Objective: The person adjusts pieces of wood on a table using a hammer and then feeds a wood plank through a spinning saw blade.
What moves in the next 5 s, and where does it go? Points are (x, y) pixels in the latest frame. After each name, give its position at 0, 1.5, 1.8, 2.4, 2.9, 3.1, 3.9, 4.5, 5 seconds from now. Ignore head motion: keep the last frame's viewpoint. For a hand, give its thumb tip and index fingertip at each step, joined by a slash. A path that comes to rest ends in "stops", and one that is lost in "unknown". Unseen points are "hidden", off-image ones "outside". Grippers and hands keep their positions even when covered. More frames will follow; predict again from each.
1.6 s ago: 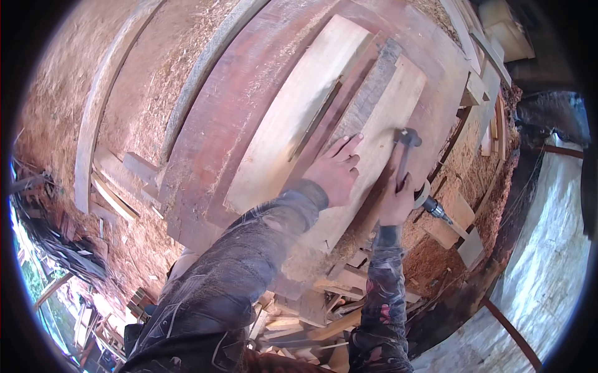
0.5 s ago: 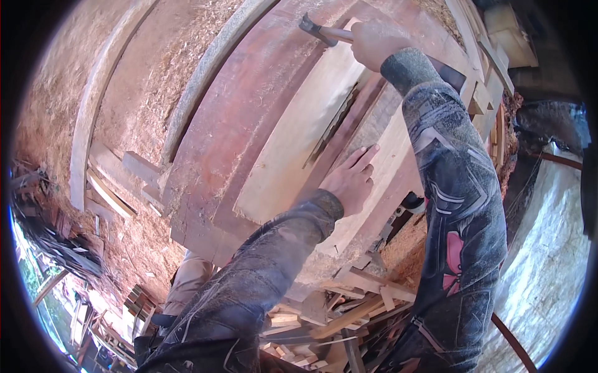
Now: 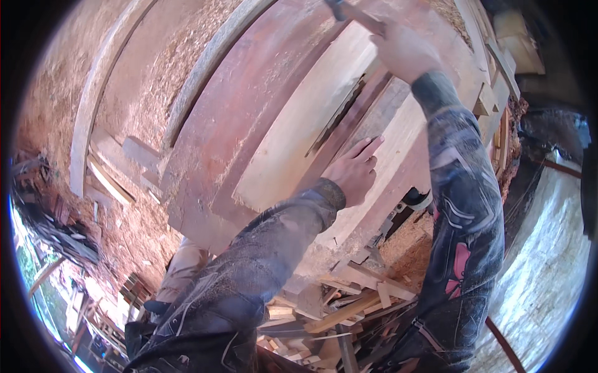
claw hammer: (360, 17) (367, 218) stops
left hand: (363, 185)/(365, 174) (362, 178)/(374, 168) (363, 179)/(374, 169) (366, 182)/(373, 172) (277, 186)/(280, 156) (250, 208)/(253, 159) (246, 201)/(249, 159) (251, 209)/(256, 164) (249, 210)/(255, 165)
right hand: (379, 36)/(383, 28) (416, 199)/(425, 188) (416, 200)/(426, 188) (408, 233)/(424, 224) (366, 268)/(375, 261) (368, 249)/(373, 242) (418, 211)/(436, 199) (428, 203)/(434, 193) (422, 199)/(435, 192)

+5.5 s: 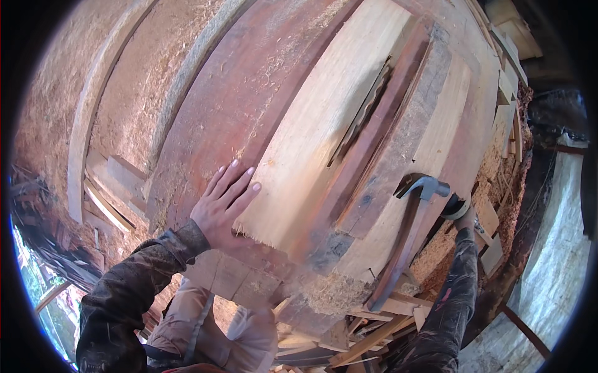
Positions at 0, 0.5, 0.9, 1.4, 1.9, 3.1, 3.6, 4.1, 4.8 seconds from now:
long yellowish pointed plank: (369, 341) (369, 341) (369, 341) (369, 341) (369, 341) (369, 341) (369, 341) (386, 342) (397, 326)
short pale wooden slat: (420, 317) (420, 317) (420, 317) (420, 317) (420, 317) (420, 317) (420, 317) (422, 303) (415, 297)
left hand: (256, 242)/(258, 183) (262, 236)/(266, 176) (265, 240)/(269, 181) (268, 238)/(272, 183) (262, 227)/(262, 172) (239, 183)/(240, 144) (305, 338)/(326, 334) (434, 298)/(444, 289) (430, 291)/(433, 279)
right hand: (456, 205)/(461, 196) (460, 210)/(471, 199) (415, 280)/(432, 269) (342, 302)/(367, 295) (335, 302)/(360, 297) (328, 362)/(326, 362) (313, 361)/(307, 358) (354, 344)/(356, 346) (362, 335)/(363, 336)

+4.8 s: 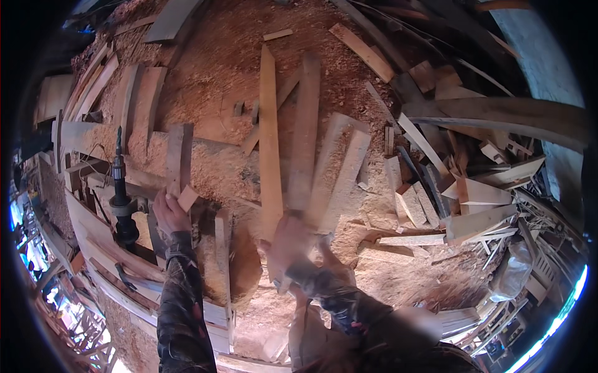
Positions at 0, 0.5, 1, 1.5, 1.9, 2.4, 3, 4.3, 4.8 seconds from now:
small metal ruler tool: hidden hidden (295, 79) (322, 79) (365, 114) (262, 336) outside (146, 332) (117, 277)
dusty brown plank: (305, 131) (298, 130) (263, 119) (263, 119) hidden hidden hidden hidden hidden
left hand: (168, 195)/(164, 188) (170, 199)/(166, 188) (169, 200)/(163, 189) (173, 199)/(167, 186) (180, 183)/(170, 174) (250, 330)/(261, 321) outside (197, 341)/(195, 343) (197, 337)/(197, 339)
right hand: (268, 236)/(287, 218) (292, 109)/(317, 98) (300, 103)/(305, 103) (318, 91)/(327, 84) (351, 130)/(349, 113) (294, 355)/(294, 351) outside (151, 352)/(147, 345) (115, 298)/(112, 294)

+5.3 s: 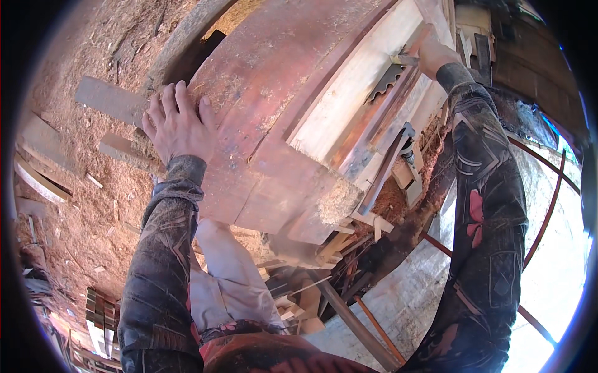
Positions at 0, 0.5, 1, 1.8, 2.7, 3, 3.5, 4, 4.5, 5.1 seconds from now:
small metal ruler tool: (406, 61) (396, 67) (397, 68) (411, 113) (252, 265) (248, 279) (220, 291) (215, 297) (181, 319) (178, 320)
right hand: (423, 56)/(423, 52) (418, 64)/(420, 62) (417, 65)/(419, 64) (416, 129)/(415, 132) (257, 274)/(258, 278) (250, 290)/(251, 295) (223, 303)/(223, 308) (212, 306)/(214, 310) (183, 321)/(180, 326) (179, 321)/(177, 327)

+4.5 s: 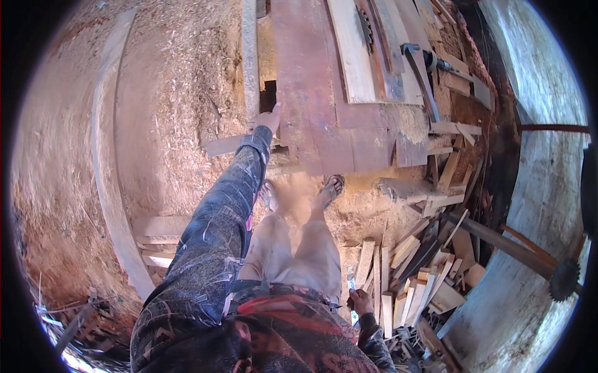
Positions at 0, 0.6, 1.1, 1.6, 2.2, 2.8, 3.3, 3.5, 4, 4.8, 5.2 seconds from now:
small metal ruler tool: (352, 289) (350, 292) (336, 280) (359, 272) (371, 273) (402, 255) (442, 72) (397, 20) (374, 20) (370, 14) (371, 21)
left hand: (284, 104)/(277, 115) (283, 111)/(275, 120) (276, 120)/(267, 119) (252, 198)/(246, 197) (264, 189)/(259, 190) (268, 150)/(257, 146) (296, 127)/(276, 129) (298, 127)/(278, 128) stops
right hand: (354, 290)/(353, 298) (350, 292)/(350, 300) (343, 287)/(342, 298) (362, 272)/(353, 285) (369, 275)/(362, 284) (398, 255)/(392, 261) (459, 84)/(458, 82) (409, 21)/(409, 18) (378, 13)/(379, 7) (373, 8)/(369, 5) (376, 14)/(374, 9)

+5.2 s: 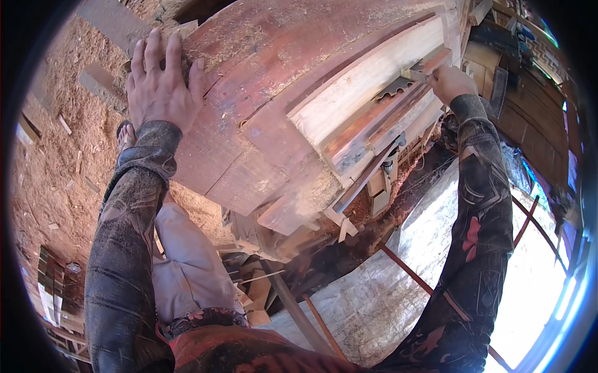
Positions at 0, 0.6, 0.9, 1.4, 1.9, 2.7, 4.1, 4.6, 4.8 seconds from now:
small metal ruler tool: (417, 76) (424, 72) (427, 70) (421, 72) (420, 73) (415, 78) (414, 77) (409, 132) (344, 215)

